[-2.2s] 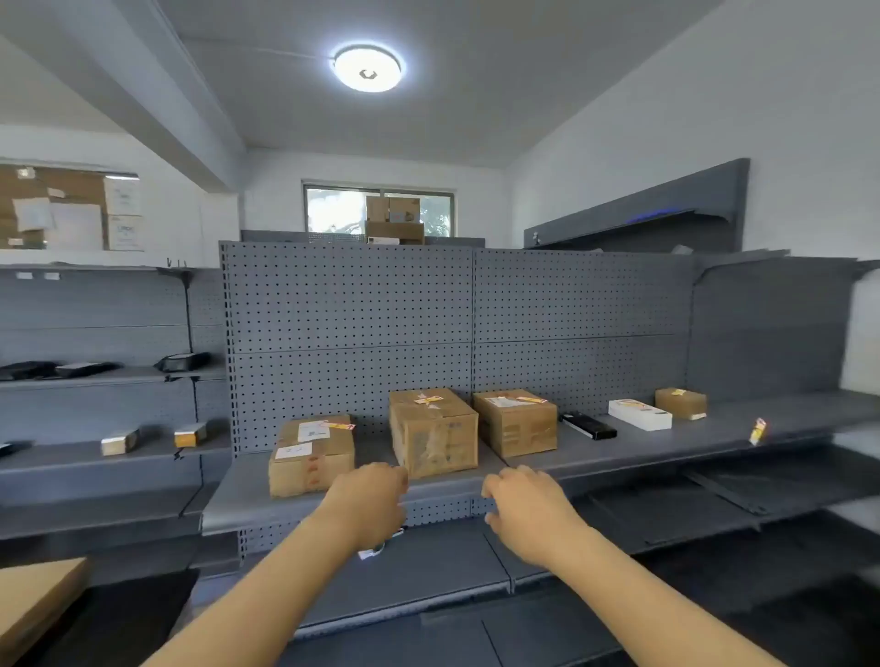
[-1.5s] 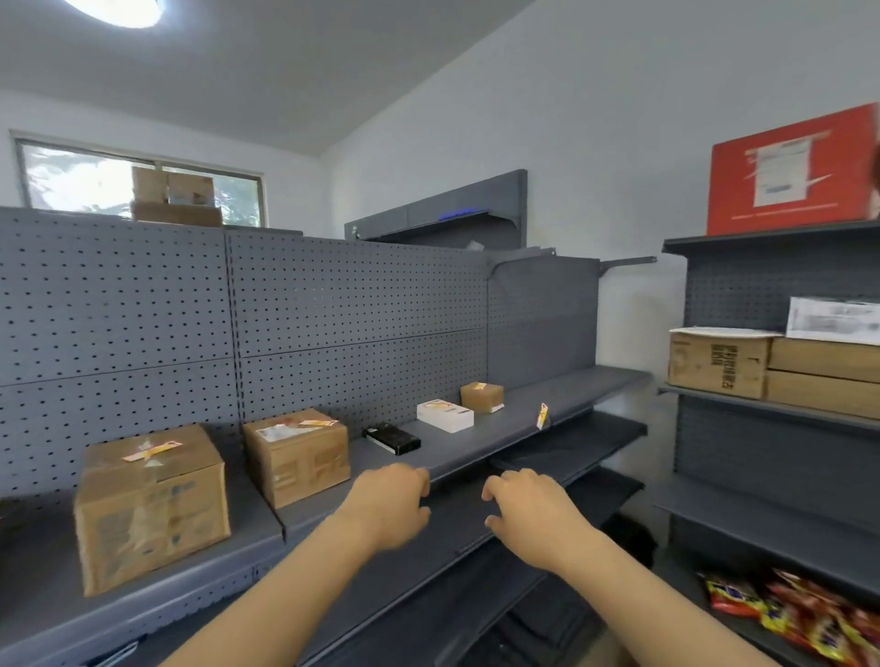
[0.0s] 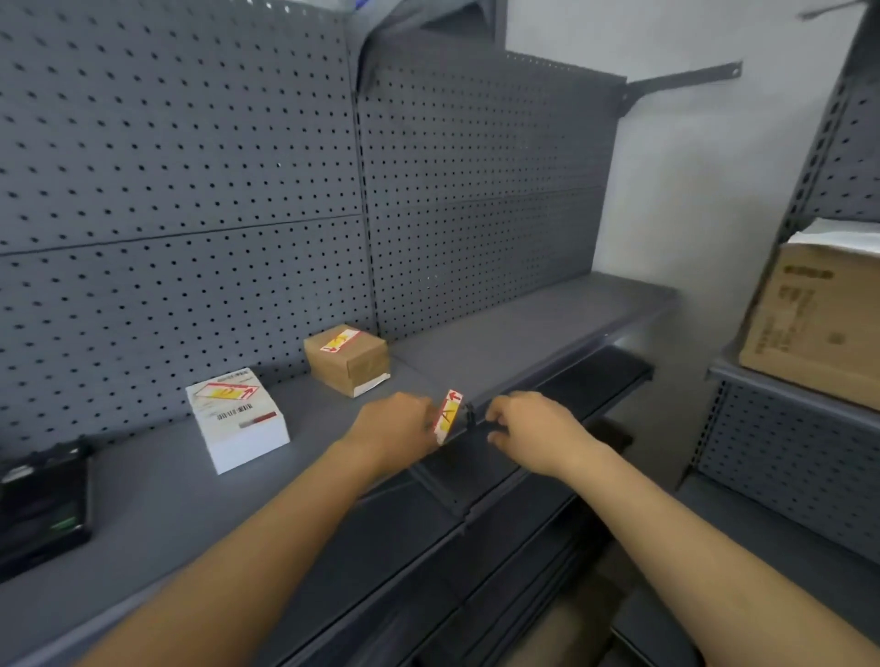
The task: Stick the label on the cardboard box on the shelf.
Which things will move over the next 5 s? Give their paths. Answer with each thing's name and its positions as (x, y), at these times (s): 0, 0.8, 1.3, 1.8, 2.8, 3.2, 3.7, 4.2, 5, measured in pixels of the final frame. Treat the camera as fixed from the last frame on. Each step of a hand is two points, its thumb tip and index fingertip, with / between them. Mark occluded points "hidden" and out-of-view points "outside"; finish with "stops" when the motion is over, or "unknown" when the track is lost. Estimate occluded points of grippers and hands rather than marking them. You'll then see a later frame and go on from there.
red and yellow label: (448, 415) (442, 416) (315, 408) hidden hidden hidden hidden hidden hidden
left hand: (436, 427)/(425, 423) (420, 394)/(416, 381) (261, 440)/(246, 425) unknown
right hand: (489, 428)/(489, 411) (444, 391)/(437, 398) (327, 384)/(316, 389) unknown

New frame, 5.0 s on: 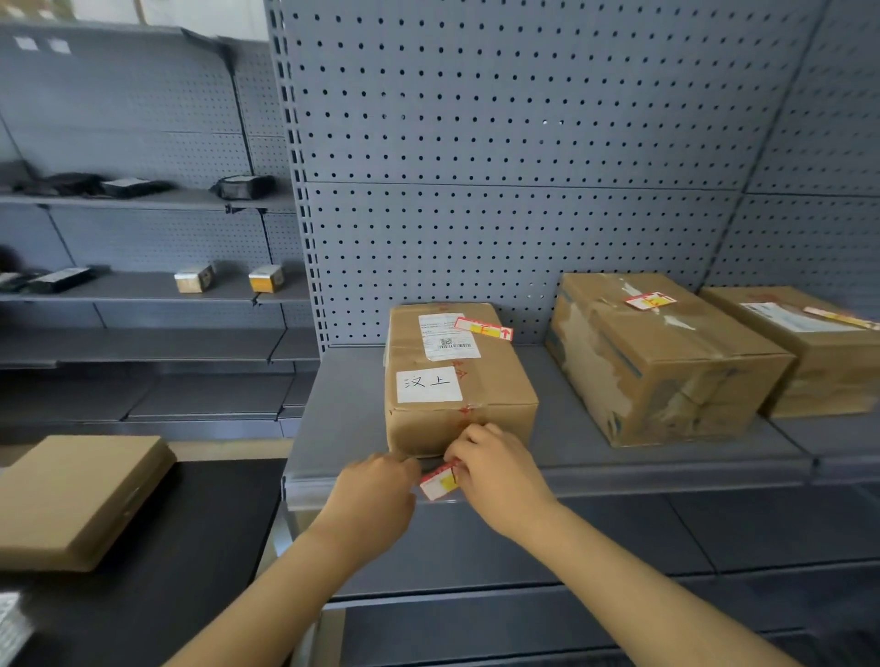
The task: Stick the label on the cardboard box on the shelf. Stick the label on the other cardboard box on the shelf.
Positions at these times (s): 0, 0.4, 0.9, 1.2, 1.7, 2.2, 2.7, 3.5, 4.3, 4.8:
red and yellow label: (441, 481) (471, 466) (453, 471) stops
red and yellow label: (842, 318) (842, 318) (842, 318) (842, 318) (842, 318) (842, 318) (849, 316) (848, 303) (847, 332) (845, 351)
left hand: (411, 477)/(419, 472) (471, 455)/(475, 451) (771, 479)/(765, 456) outside outside outside (865, 298)/(850, 291) (852, 301)/(835, 294) (841, 343)/(824, 331) (756, 406)/(763, 401)
right hand: (456, 454)/(443, 451) (518, 451)/(499, 429) (846, 514)/(834, 494) outside outside outside outside/(879, 301) (873, 297)/(869, 303) (867, 329)/(859, 329) (855, 359)/(858, 358)

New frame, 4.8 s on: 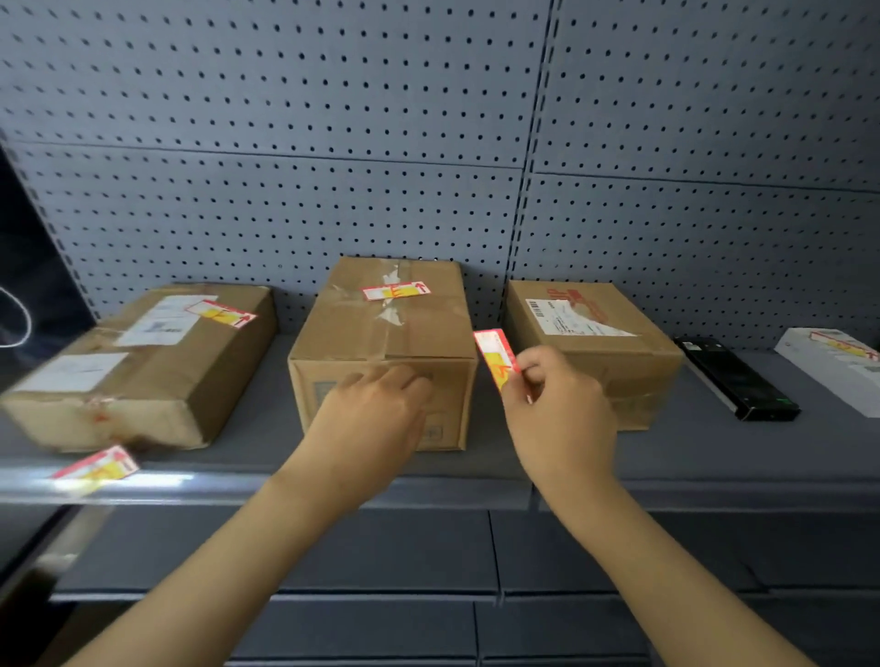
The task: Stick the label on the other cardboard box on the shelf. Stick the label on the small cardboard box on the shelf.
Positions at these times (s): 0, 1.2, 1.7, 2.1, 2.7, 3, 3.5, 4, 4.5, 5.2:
red and yellow label: (496, 359) (386, 464) (394, 488) (362, 473) stops
left hand: (408, 419)/(409, 413) (358, 485)/(376, 480) (365, 483)/(381, 473) (476, 493)/(473, 469) (862, 497)/(845, 474) outside outside outside outside outside
right hand: (512, 369)/(513, 368) (390, 463)/(386, 459) (413, 470)/(398, 446) (519, 491)/(515, 479) outside outside outside outside outside outside

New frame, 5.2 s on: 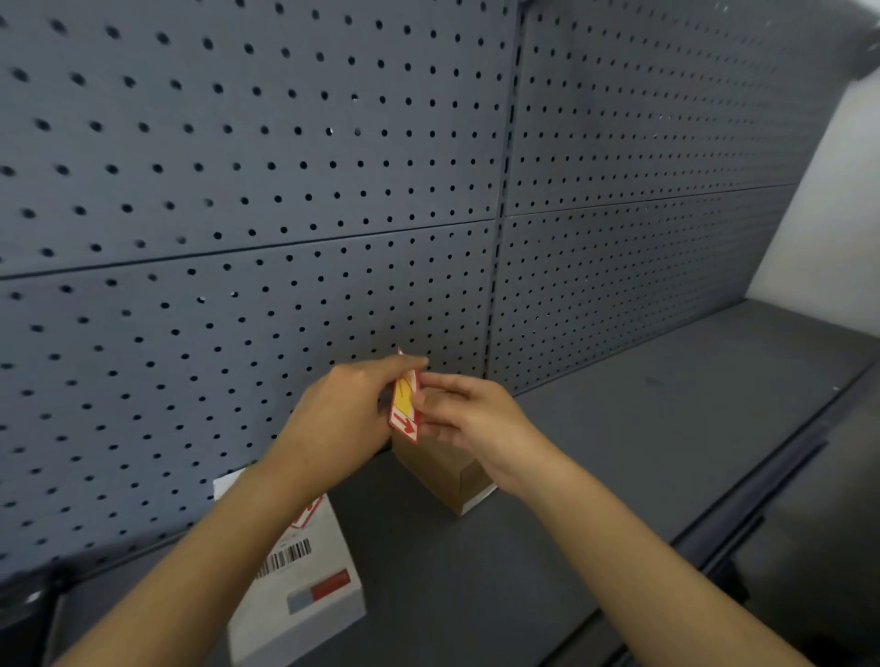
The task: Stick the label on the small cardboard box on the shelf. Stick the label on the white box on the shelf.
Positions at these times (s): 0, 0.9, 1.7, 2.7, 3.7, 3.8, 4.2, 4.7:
red and yellow label: (404, 403) (238, 649) outside hidden hidden hidden hidden hidden
left hand: (408, 398)/(431, 352) outside/(144, 634) unknown
right hand: (413, 395)/(409, 379) (252, 647)/(224, 653) outside unknown

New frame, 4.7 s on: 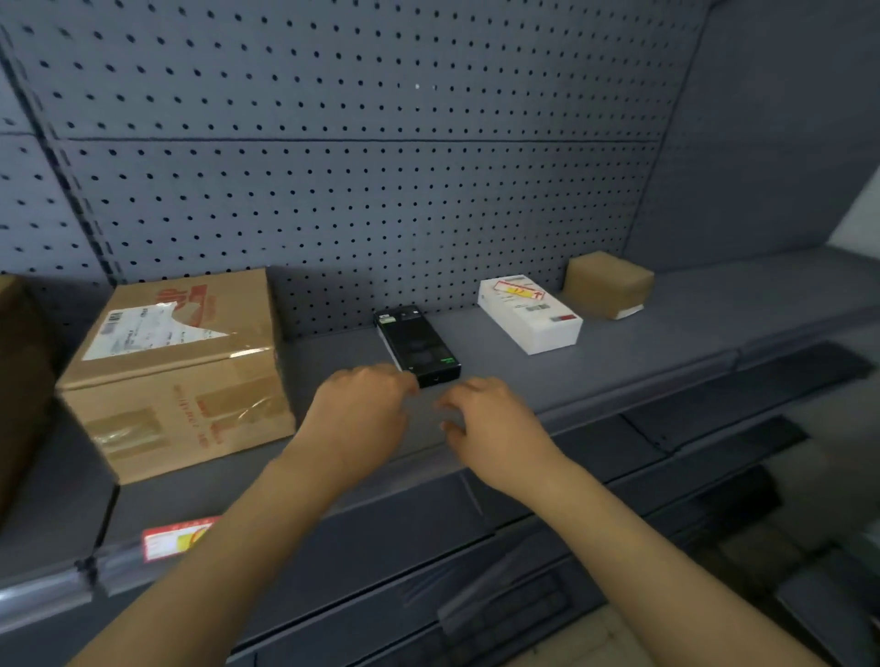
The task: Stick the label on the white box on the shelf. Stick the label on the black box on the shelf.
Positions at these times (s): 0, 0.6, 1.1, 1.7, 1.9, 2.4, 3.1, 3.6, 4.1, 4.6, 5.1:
red and yellow label: (518, 289) (518, 289) (511, 283) (502, 288) (506, 289) (486, 300) (471, 391) (473, 409) (467, 416) (467, 432) hidden
left hand: (405, 393)/(421, 378) (498, 308)/(500, 299) (487, 270)/(489, 268) (485, 266)/(486, 263) (488, 273)/(491, 267) (462, 301)/(463, 295) (437, 407)/(444, 392) (452, 437)/(461, 423) (449, 443)/(458, 429) (452, 449)/(459, 436) (342, 462)/(347, 434)
right hand: (445, 415)/(437, 397) (539, 310)/(528, 304) (516, 277)/(514, 273) (512, 289)/(508, 277) (519, 283)/(507, 272) (503, 300)/(489, 296) (484, 382)/(475, 377) (486, 406)/(485, 401) (482, 411)/(477, 406) (475, 428)/(468, 411) (437, 430)/(424, 417)

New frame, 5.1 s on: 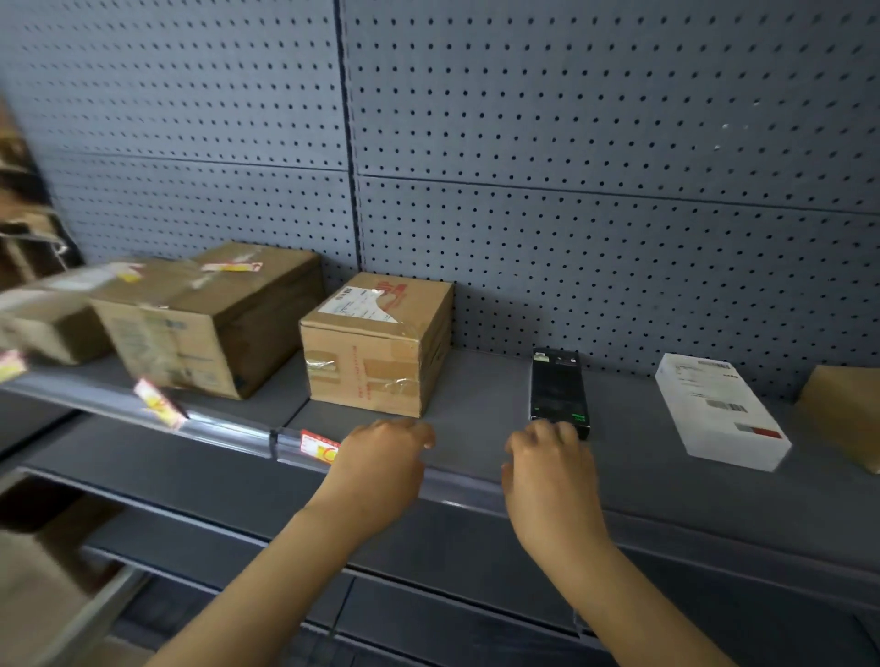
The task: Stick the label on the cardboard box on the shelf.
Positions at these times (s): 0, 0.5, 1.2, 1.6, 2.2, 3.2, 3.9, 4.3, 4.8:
red and yellow label: (232, 267) (232, 267) hidden hidden (228, 270) (244, 255) (536, 488) (787, 558) outside
left hand: (421, 448)/(437, 429) (164, 395)/(183, 381) (74, 256)/(94, 248) (135, 230)/(154, 228) (189, 221)/(207, 215) (208, 241)/(220, 229) (491, 437)/(509, 416) (726, 494)/(736, 474) (786, 531)/(788, 520)
right hand: (516, 468)/(511, 451) (240, 376)/(239, 373) (145, 255)/(136, 258) (174, 236)/(180, 237) (213, 266)/(224, 258) (242, 246)/(232, 240) (539, 495)/(531, 462) (829, 582)/(803, 534) outside

